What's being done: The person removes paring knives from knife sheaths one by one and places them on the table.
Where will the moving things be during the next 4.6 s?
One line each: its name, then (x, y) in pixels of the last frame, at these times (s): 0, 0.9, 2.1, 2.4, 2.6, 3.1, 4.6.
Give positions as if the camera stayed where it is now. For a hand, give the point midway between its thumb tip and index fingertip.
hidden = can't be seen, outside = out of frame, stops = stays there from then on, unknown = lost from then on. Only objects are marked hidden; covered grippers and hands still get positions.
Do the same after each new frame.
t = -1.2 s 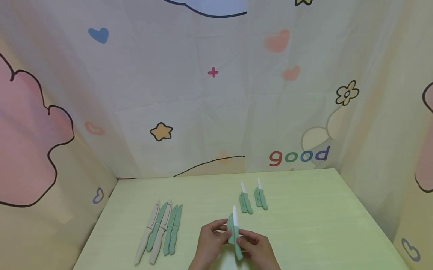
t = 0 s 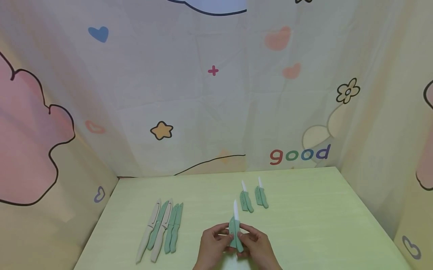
green-handled paring knife with white blade: (237, 226) (237, 222) (236, 219) (236, 218) (237, 216) (236, 213) (233, 204)
green knife sheath: (232, 232) (231, 231) (231, 227) (232, 226) (232, 225) (230, 220) (228, 207)
left hand: (232, 223) (232, 222) (231, 219) (232, 220) (232, 221) (230, 218) (227, 205)
right hand: (238, 222) (236, 225) (238, 223) (238, 222) (238, 221) (238, 218) (235, 207)

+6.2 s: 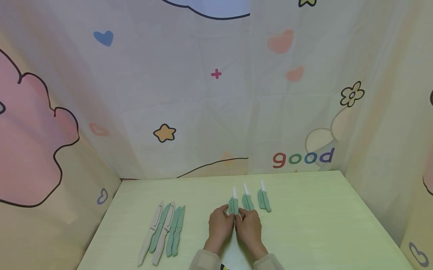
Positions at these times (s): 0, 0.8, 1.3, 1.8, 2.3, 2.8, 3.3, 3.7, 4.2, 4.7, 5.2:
green-handled paring knife with white blade: (179, 232) (179, 232) (179, 232) (179, 232) (179, 232) (181, 230) (183, 237) (186, 235) (191, 232) (198, 230) (203, 231)
green knife sheath: (182, 217) (182, 217) (182, 217) (182, 217) (182, 217) (184, 217) (186, 220) (186, 218) (188, 214) (193, 211) (199, 212)
left hand: (230, 205) (228, 211) (216, 219) (200, 226) (189, 229) (187, 229) (183, 228) (187, 226) (191, 222) (200, 224) (206, 224)
right hand: (238, 207) (233, 214) (218, 220) (208, 224) (201, 226) (192, 229) (192, 229) (197, 228) (202, 225) (208, 225) (212, 225)

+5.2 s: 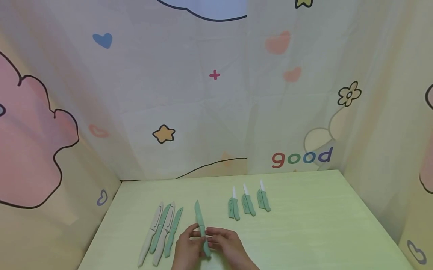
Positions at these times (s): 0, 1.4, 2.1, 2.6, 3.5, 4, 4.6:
green-handled paring knife with white blade: (203, 230) (222, 232) (229, 233) stops
green knife sheath: (199, 212) (221, 213) (227, 214) stops
left hand: (206, 225) (224, 226) (229, 227) stops
right hand: (211, 225) (225, 224) (231, 225) stops

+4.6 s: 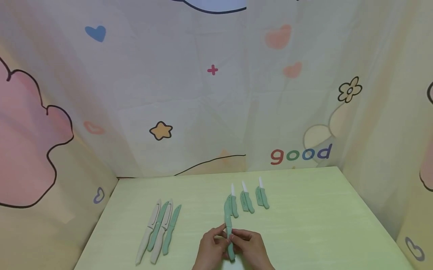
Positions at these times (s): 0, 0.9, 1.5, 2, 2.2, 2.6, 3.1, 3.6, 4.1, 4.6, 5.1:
green-handled paring knife with white blade: (229, 232) (230, 234) (229, 235) (230, 236) (230, 236) (230, 235) (230, 236) (230, 238) (230, 240) (230, 243) (230, 245)
left hand: (229, 225) (226, 213) (227, 207) (227, 207) (227, 208) (227, 208) (227, 208) (226, 207) (225, 206) stops
right hand: (230, 225) (230, 228) (229, 230) (229, 234) (229, 234) (229, 234) (230, 235) (230, 237) (230, 239) (230, 241) (230, 244)

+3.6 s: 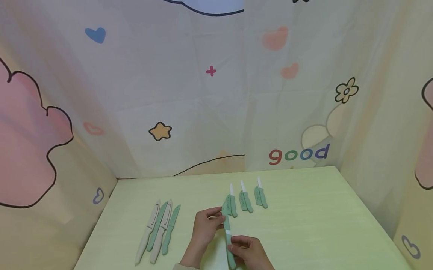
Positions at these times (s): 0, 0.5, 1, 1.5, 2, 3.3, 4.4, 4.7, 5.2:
green-handled paring knife with white blade: (229, 238) (229, 240) (229, 242) (229, 244) (229, 246) (231, 247) (233, 242) stops
green knife sheath: (225, 215) (225, 214) (224, 213) (223, 212) (222, 212) (220, 213) (225, 222) (225, 223) (224, 225)
right hand: (228, 236) (229, 238) (229, 241) (229, 243) (229, 246) (230, 245) (232, 239) (232, 239) (232, 235)

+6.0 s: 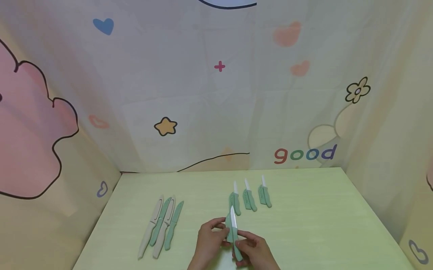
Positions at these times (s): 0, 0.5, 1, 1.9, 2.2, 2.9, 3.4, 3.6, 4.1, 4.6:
green-handled paring knife with white blade: (235, 233) (234, 229) (233, 226) (230, 219) (229, 215) (227, 211) (225, 211) (225, 209) (224, 207) (223, 205)
green knife sheath: (229, 227) (229, 229) (227, 228) (224, 221) (223, 219) (220, 213) (219, 211) (219, 210) (219, 209) (218, 206)
left hand: (229, 218) (229, 218) (227, 219) (225, 218) (225, 215) (220, 210) (219, 208) (218, 207) stops
right hand: (235, 230) (233, 229) (232, 229) (231, 224) (230, 221) (228, 216) (226, 214) (226, 212) (225, 210) (225, 208)

